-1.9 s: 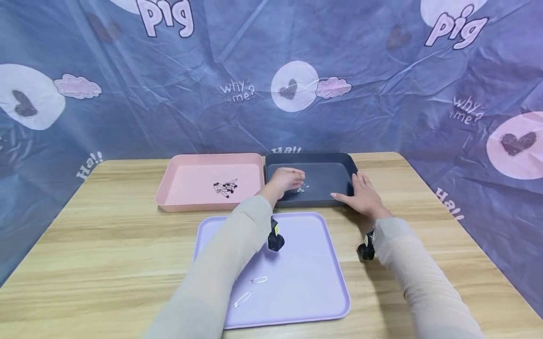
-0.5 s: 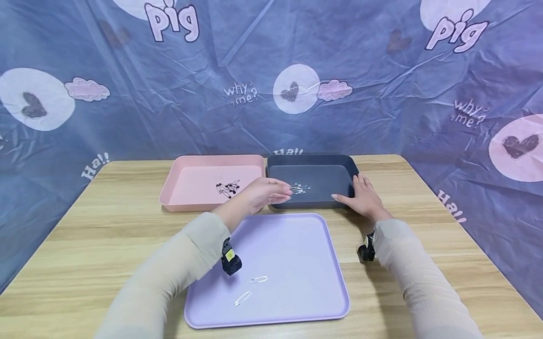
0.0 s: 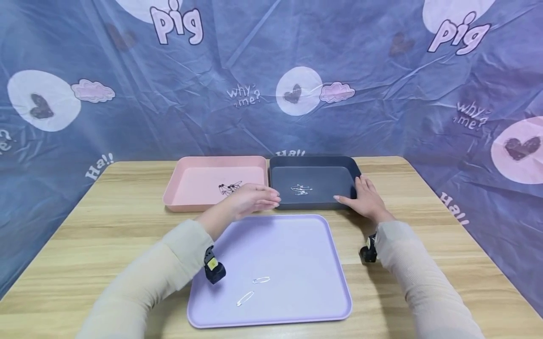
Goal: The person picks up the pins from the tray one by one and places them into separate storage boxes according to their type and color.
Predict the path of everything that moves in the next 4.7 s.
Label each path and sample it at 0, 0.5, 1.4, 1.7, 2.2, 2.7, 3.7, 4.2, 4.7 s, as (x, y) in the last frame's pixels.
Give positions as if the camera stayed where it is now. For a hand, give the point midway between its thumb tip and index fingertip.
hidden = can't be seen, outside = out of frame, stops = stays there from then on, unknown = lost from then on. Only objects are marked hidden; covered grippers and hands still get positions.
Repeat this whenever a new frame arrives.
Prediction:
silver safety pin: hidden (217, 262) (217, 262) (217, 262) (217, 262) (215, 264) (226, 256) (246, 238) (262, 216)
left hand: (282, 197) (268, 204) (242, 228) (235, 239) (226, 250) (221, 258) (232, 245) (250, 228) (263, 207)

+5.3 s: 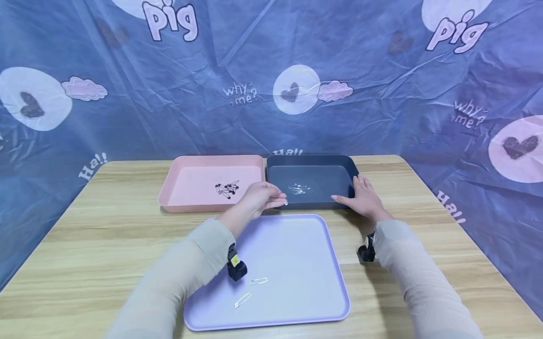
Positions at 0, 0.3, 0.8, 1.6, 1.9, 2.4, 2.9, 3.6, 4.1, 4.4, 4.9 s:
silver safety pin: (284, 201) (293, 197) (299, 189) (308, 191) (302, 193) stops
left hand: (286, 194) (293, 189) (298, 182) (309, 183) (307, 184) (309, 182) (307, 179) (302, 182) (300, 191) (297, 200) (290, 219)

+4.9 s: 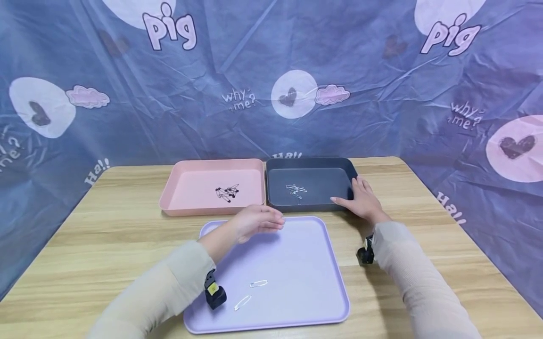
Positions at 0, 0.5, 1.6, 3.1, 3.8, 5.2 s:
silver safety pin: (259, 282) (259, 282) (259, 282) (261, 267) (273, 228) (300, 195)
left hand: (286, 219) (275, 235) (266, 272) (266, 268) (276, 230) (305, 192)

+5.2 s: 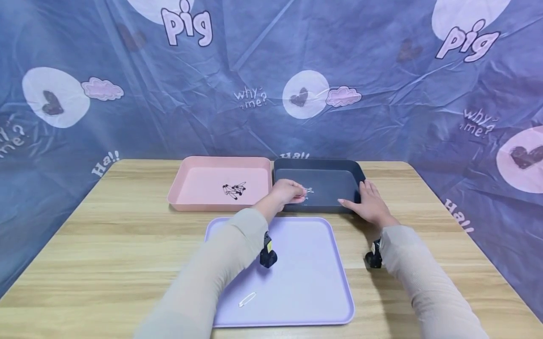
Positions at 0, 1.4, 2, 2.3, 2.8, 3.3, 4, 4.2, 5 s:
left hand: (312, 192) (313, 188) (313, 185) (311, 183) (308, 189) (300, 204) (280, 235) (274, 246) (258, 273)

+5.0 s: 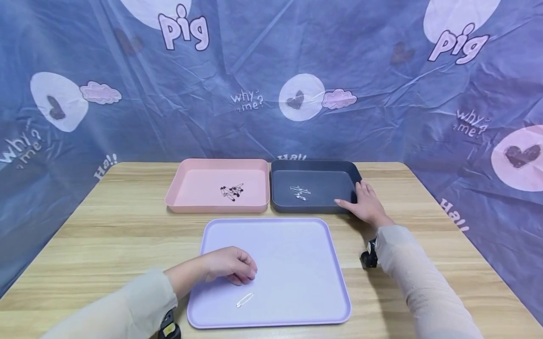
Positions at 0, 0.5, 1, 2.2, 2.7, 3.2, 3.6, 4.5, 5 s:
silver safety pin: (245, 299) (245, 299) hidden (256, 268) (268, 242) (282, 220) (295, 206) (309, 194) (308, 196)
left hand: (259, 279) (255, 294) (253, 301) (266, 262) (275, 235) (288, 214) (301, 200) (310, 186) (312, 188)

